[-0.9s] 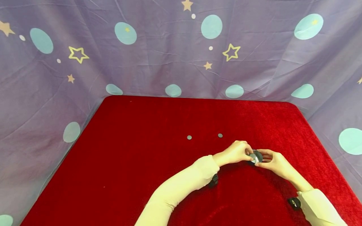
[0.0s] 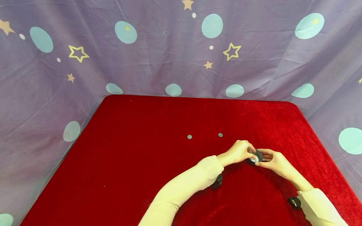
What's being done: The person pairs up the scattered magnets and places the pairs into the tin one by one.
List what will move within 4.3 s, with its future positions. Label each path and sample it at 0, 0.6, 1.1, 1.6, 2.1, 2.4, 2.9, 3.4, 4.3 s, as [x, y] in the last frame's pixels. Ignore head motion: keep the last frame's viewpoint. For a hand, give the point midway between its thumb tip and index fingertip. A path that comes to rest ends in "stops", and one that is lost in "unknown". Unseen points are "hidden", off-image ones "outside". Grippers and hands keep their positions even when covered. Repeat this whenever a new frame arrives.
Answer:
left hand: [252, 156] [243, 154] [229, 150] [212, 144] [199, 140] [194, 139] [188, 137] stops
right hand: [253, 156] [253, 157] [251, 153] [241, 146] [228, 142] [222, 140] [217, 136] stops

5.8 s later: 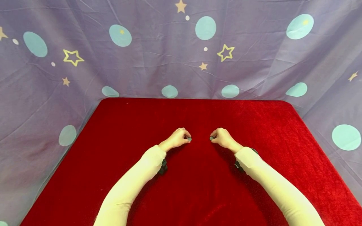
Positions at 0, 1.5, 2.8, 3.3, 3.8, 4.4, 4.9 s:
silver disc magnet: [189, 139] [196, 141] [198, 141] hidden hidden hidden hidden
silver disc magnet: [212, 138] [202, 141] stops
left hand: [188, 140] [193, 142] [195, 140] [198, 141] stops
right hand: [207, 138] [197, 142] [202, 142] [212, 144] [225, 147] [240, 150] [248, 153]

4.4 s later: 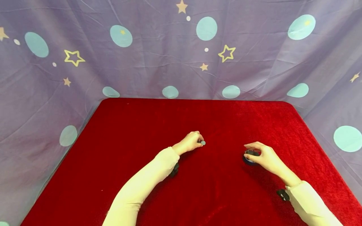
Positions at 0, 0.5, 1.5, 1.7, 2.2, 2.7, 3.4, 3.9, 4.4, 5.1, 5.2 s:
silver disc magnet: [203, 143] [203, 143] [206, 145] [208, 146] [214, 149] [222, 150] [233, 153] [241, 154] [247, 154] [253, 156] [253, 156]
left hand: [199, 143] [199, 144] [202, 146] [203, 147] [209, 150] [218, 151] [228, 154] [236, 155] [243, 155] [248, 157] [249, 157]
right hand: [241, 151] [249, 154] [251, 157] stops

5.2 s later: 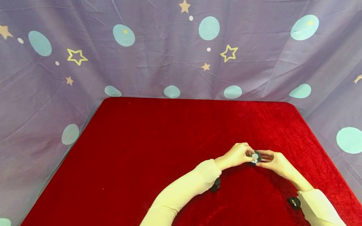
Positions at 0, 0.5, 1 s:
left hand: [250, 157] [250, 157] [237, 153]

